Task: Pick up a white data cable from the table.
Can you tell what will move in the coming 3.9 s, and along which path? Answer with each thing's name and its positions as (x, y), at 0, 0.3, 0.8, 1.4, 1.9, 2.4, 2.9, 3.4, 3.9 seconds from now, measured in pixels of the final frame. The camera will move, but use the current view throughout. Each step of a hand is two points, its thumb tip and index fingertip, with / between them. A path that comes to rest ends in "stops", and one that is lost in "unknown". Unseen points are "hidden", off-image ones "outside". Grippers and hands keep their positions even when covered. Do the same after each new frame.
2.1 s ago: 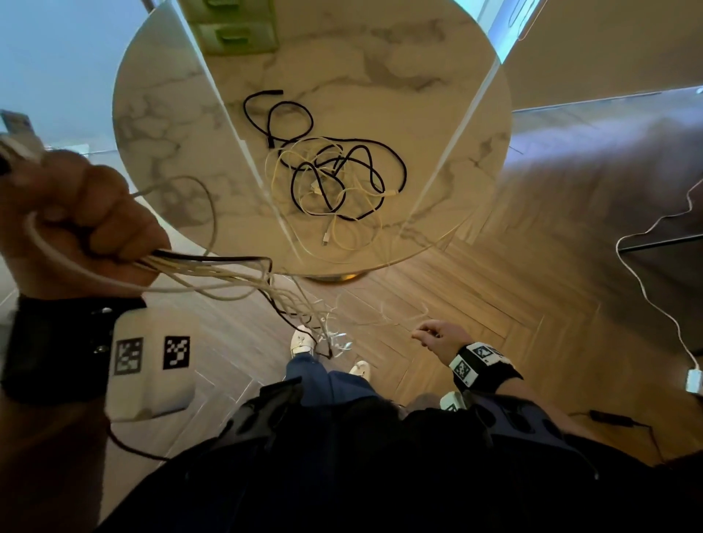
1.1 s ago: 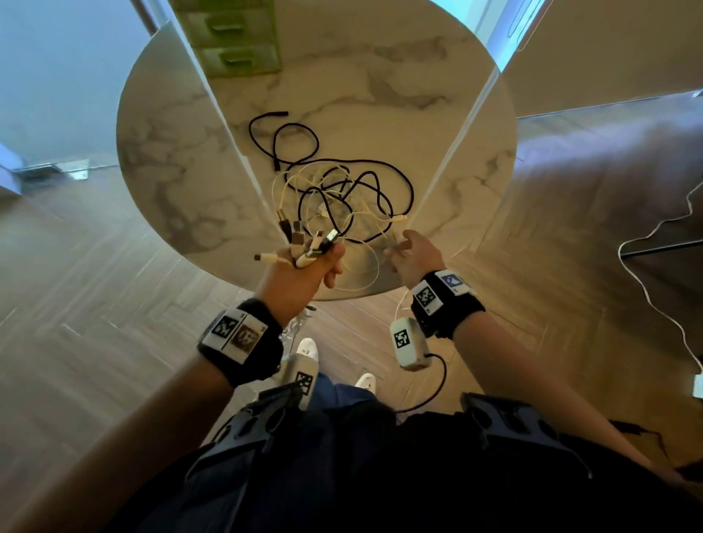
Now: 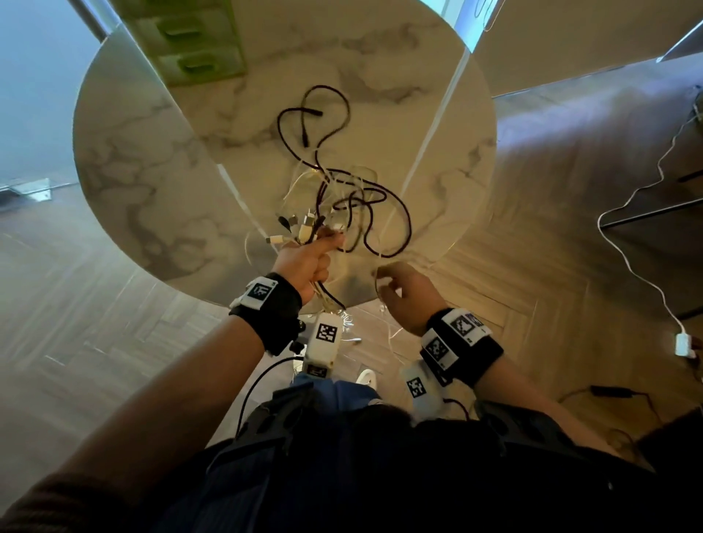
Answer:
bundle of white and black cables: (303, 233) (298, 260) (351, 265) (278, 220) (292, 232) (285, 234) (270, 226) (289, 238) (296, 233)
black data cable: (346, 189) (346, 189) (346, 189) (343, 188) (363, 216) (360, 207) (337, 194) (355, 194) (362, 198)
white data cable: (378, 275) (380, 253) (372, 240) (352, 264) (354, 241) (357, 229) (328, 213) (333, 240) (370, 234)
left hand: (340, 239)/(334, 236) (330, 255)/(329, 269) (373, 271)/(374, 266) (313, 213)/(311, 206) (315, 231)/(320, 240) (317, 242)/(313, 255) (300, 231)/(308, 246) (318, 244)/(331, 257) (334, 238)/(324, 229)
right hand: (381, 285)/(373, 279) (378, 240)/(388, 222) (372, 242)/(367, 238) (373, 280)/(360, 264) (351, 246)/(350, 229) (369, 204)/(369, 209) (346, 214)/(339, 177) (318, 246)/(314, 236) (352, 219)/(341, 222)

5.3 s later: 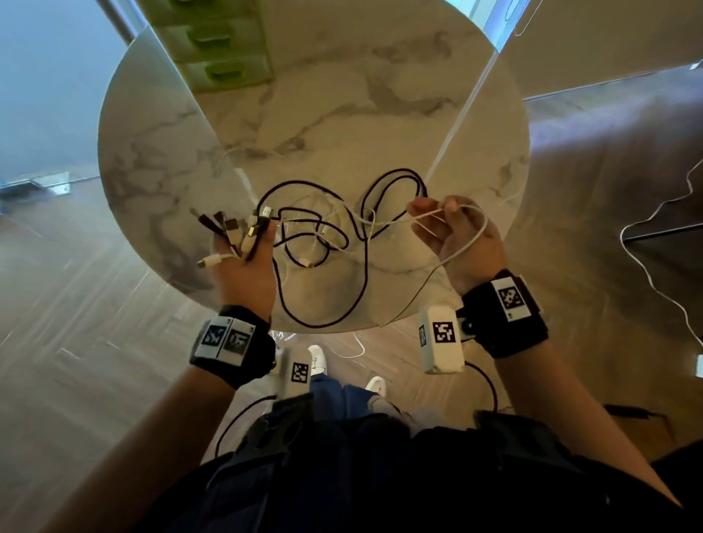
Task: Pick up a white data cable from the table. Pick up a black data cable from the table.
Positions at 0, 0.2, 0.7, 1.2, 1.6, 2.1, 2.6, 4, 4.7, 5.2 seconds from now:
bundle of white and black cables: (236, 234) (283, 238) (362, 299) (328, 260) (233, 190) (299, 270) (329, 329) (395, 366) (356, 310) (306, 353)
black data cable: (330, 236) (343, 228) (359, 244) (371, 238) (338, 222) (254, 271) stops
white data cable: (450, 225) (416, 243) (365, 270) (372, 244) (395, 318) (426, 280) (402, 344) (411, 412) hidden hidden
left hand: (269, 222)/(252, 222) (329, 218)/(338, 245) (382, 318)/(387, 311) (354, 265)/(364, 260) (260, 179)/(266, 180) (320, 276)/(317, 289) (361, 354)/(334, 357) (420, 374)/(422, 355) (432, 331)/(415, 383) (369, 360)/(343, 389)
right hand: (444, 203)/(443, 207) (397, 239)/(393, 243) (353, 258)/(347, 266) (374, 245)/(361, 252) (411, 313)/(403, 322) (446, 283)/(439, 280) (415, 346)/(403, 346) (384, 338)/(356, 331) (333, 403)/(345, 416) (308, 427)/(309, 356)

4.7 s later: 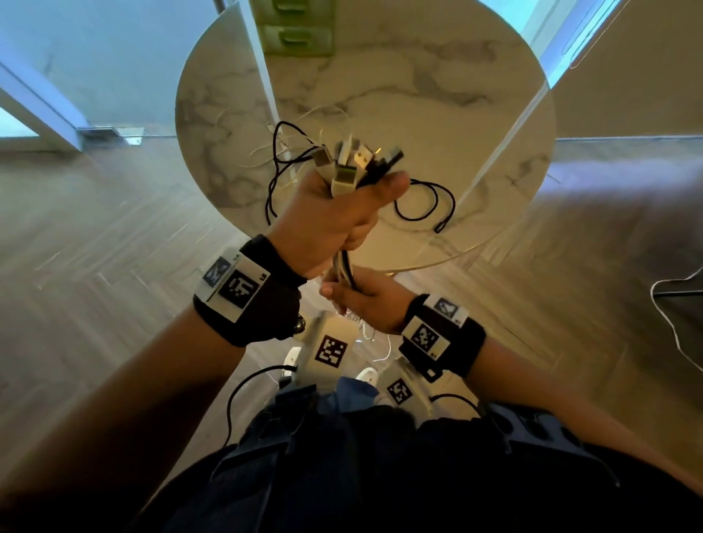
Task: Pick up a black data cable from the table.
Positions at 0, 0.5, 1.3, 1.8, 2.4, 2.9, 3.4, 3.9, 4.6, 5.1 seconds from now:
bundle of white and black cables: (351, 176) (304, 183) (275, 182) (275, 188) (331, 195) (327, 178) (352, 172) (275, 200) (265, 214) (279, 231)
black data cable: (288, 165) (288, 165) (288, 165) (288, 165) (337, 173) (385, 162) (328, 140) (293, 161) (248, 156) (331, 157)
thin white data cable: (363, 165) (363, 165) (363, 165) (363, 165) (363, 165) (363, 165) (363, 165) (363, 165) (345, 183) (399, 171)
left hand: (404, 178)/(380, 205) (351, 202)/(325, 212) (282, 175)/(238, 191) (311, 193)/(295, 210) (362, 200)/(348, 204) (356, 169)/(366, 182) (394, 179)/(386, 178) (312, 202)/(300, 221) (299, 225)/(288, 232) (302, 242)/(295, 246)
right hand: (318, 287)/(326, 296) (293, 317)/(308, 266) (258, 282)/(266, 286) (367, 277)/(358, 272) (401, 180)/(409, 178) (453, 125)/(451, 123) (384, 189)/(382, 180) (332, 283)/(328, 245) (328, 186)/(326, 194) (433, 143)/(430, 144)

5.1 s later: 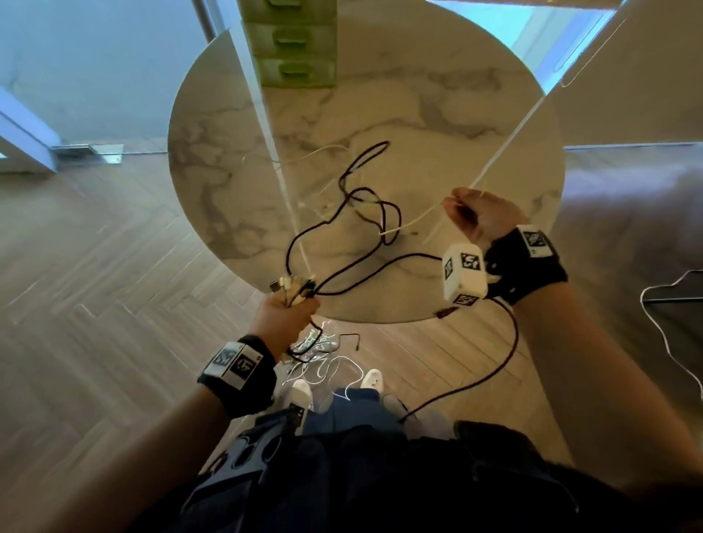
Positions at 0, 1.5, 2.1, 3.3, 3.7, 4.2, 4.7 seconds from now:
bundle of white and black cables: (294, 291) (373, 238) (348, 299) (376, 270) (291, 297) (275, 307) (269, 284)
black data cable: (357, 225) (433, 243) (418, 257) (431, 245) (403, 271) (367, 289) (359, 284)
thin white data cable: (415, 218) (453, 223) (402, 248) (410, 229) (431, 230) (445, 251) (475, 241)
left hand: (318, 301)/(313, 309) (399, 243)/(392, 254) (376, 307)/(379, 314) (397, 280)/(405, 273) (328, 329)/(327, 312) (294, 320)/(293, 331) (300, 293)/(305, 291)
right hand: (455, 196)/(453, 197) (438, 300)/(420, 291) (418, 236)/(415, 230) (425, 206)/(421, 220) (470, 199)/(471, 207) (472, 189)/(458, 204) (379, 289)/(384, 286)

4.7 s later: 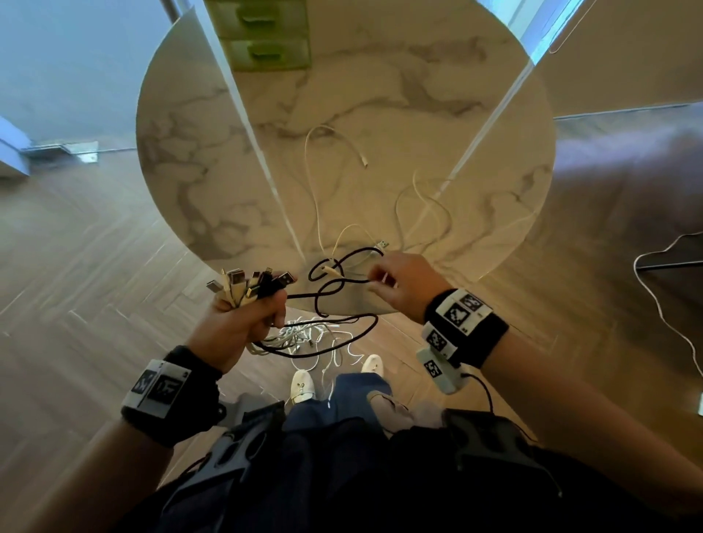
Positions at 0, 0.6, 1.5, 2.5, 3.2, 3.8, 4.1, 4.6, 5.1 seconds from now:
bundle of white and black cables: (249, 289) (299, 292) (225, 318) (187, 313) (250, 312) (278, 263) (288, 352) (326, 372) (336, 290)
black data cable: (338, 288) (344, 291) (320, 322) (297, 306) (315, 342) (326, 374) (285, 454) (310, 446) hidden
white data cable with wide plug: (320, 209) (320, 228) (401, 181) stops
left hand: (282, 297)/(289, 292) (338, 303)/(341, 315) (254, 330)/(266, 327) (225, 307)/(230, 314) (293, 314)/(278, 332) (311, 376)/(259, 376) (345, 394)/(293, 388) (371, 399)/(370, 411) (400, 367)/(383, 318)
right hand: (369, 282)/(373, 277) (355, 281)/(355, 280) (372, 267)/(338, 253) (391, 271)/(392, 268) (315, 276)/(315, 236) (308, 397)/(317, 392) (351, 391)/(341, 365) (320, 387)/(322, 298) (319, 352)/(307, 361)

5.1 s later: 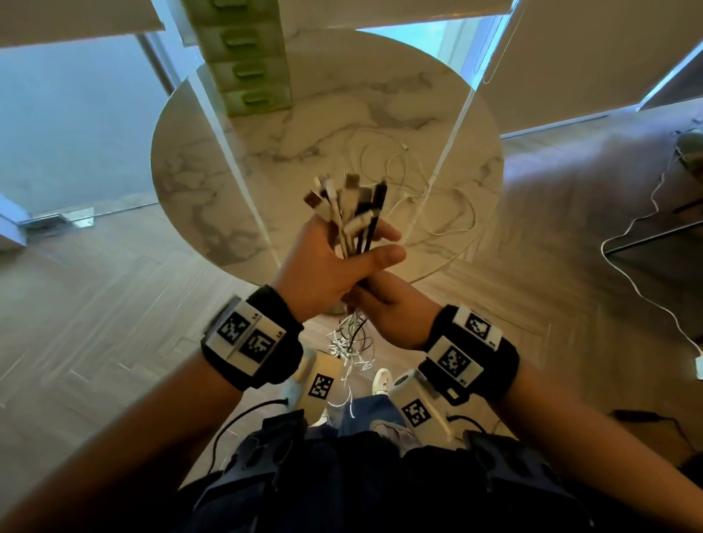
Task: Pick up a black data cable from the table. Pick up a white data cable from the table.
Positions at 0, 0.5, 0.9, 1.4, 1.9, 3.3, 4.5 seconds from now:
bundle of white and black cables: (350, 220) (329, 223) (345, 269) (332, 270) (360, 272) (357, 203) (302, 272)
black data cable: hidden hidden hidden (339, 329) (362, 325) (394, 265) (353, 288)
white data cable with wide plug: (387, 170) (387, 170) (387, 170) (387, 170) (387, 170) (390, 166) (373, 217)
thin white data cable: (448, 212) (448, 212) (448, 212) (448, 212) (448, 212) (448, 212) (410, 189)
left hand: (408, 252)/(389, 234) (378, 219)/(349, 257) (369, 294)/(378, 276) (347, 290)/(351, 288) (382, 289)/(377, 291) (396, 207)/(383, 215) (334, 295)/(313, 299)
right hand: (342, 283)/(333, 294) (349, 332)/(352, 336) (336, 293)/(342, 195) (330, 252)/(322, 254) (364, 248)/(344, 235) (391, 232)/(384, 223) (420, 194)/(421, 177)

